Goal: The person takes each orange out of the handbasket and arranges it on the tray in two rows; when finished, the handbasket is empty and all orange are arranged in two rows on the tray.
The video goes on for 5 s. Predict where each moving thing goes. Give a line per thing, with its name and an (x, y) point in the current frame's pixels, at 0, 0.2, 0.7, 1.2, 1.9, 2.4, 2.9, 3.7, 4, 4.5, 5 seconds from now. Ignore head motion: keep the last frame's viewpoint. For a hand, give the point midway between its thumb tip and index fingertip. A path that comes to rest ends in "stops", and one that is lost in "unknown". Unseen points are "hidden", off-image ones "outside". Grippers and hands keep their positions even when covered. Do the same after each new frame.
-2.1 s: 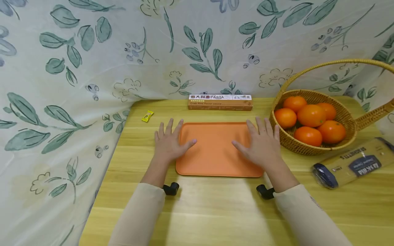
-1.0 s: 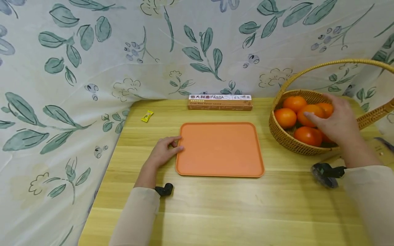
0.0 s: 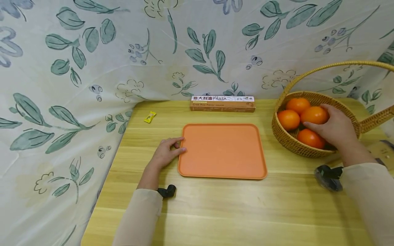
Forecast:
orange: (315, 116) (315, 116) (317, 114) (315, 111) (265, 130) (219, 141) (193, 130) (191, 127) stops
right hand: (320, 112) (319, 112) (322, 108) (319, 106) (265, 127) (219, 139) (195, 127) (193, 124) (193, 123) (200, 125) (215, 137)

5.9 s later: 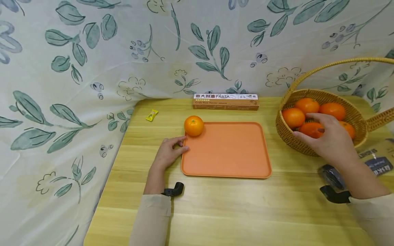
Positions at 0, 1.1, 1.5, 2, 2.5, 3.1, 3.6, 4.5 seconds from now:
orange: (311, 131) (313, 132) (313, 132) (324, 120) (296, 122) (249, 134) (228, 124) (223, 126)
right hand: (305, 124) (312, 129) (311, 129) (325, 116) (296, 122) (249, 134) (232, 120) (226, 124)

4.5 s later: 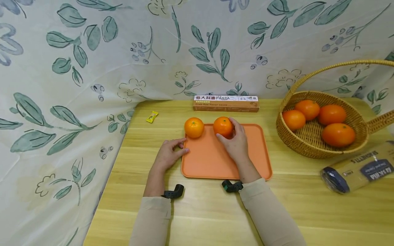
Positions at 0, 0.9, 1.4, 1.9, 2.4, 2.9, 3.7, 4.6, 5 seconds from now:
orange: (339, 135) (339, 135) (339, 135) (339, 135) (339, 135) (335, 133) (333, 134) (329, 127) (300, 138)
right hand: (226, 126) (227, 125) (235, 131) (265, 140) (323, 124) (339, 125) (337, 131) (329, 122) (301, 134)

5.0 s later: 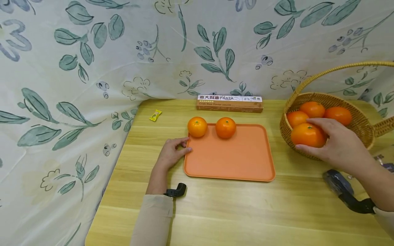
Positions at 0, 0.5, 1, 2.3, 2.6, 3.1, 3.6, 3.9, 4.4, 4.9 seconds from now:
orange: (308, 137) (274, 143) (258, 139) (259, 128) stops
right hand: (306, 135) (275, 143) (261, 135) (263, 125) (263, 125) (264, 125) (264, 125) (264, 124) (272, 123) (297, 130)

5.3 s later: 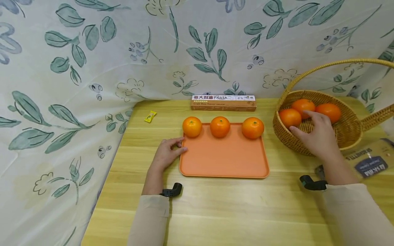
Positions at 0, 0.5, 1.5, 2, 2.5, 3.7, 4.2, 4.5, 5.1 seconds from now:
orange: (290, 118) (290, 118) (292, 116) (304, 109) (289, 122) (222, 152) (197, 151) (190, 156) (189, 163)
right hand: (301, 118) (293, 116) (294, 113) (310, 104) (293, 120) (222, 149) (196, 149) (189, 154) (187, 160)

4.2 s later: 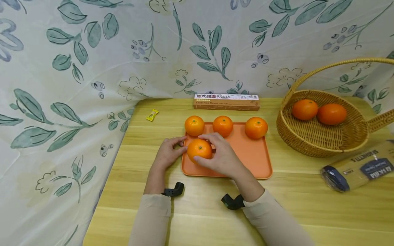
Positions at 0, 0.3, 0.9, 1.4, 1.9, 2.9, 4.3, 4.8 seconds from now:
orange: (199, 151) (192, 155) (191, 163) stops
right hand: (199, 149) (191, 153) (190, 159) (194, 155) (210, 147) (298, 111) (308, 101) (307, 103)

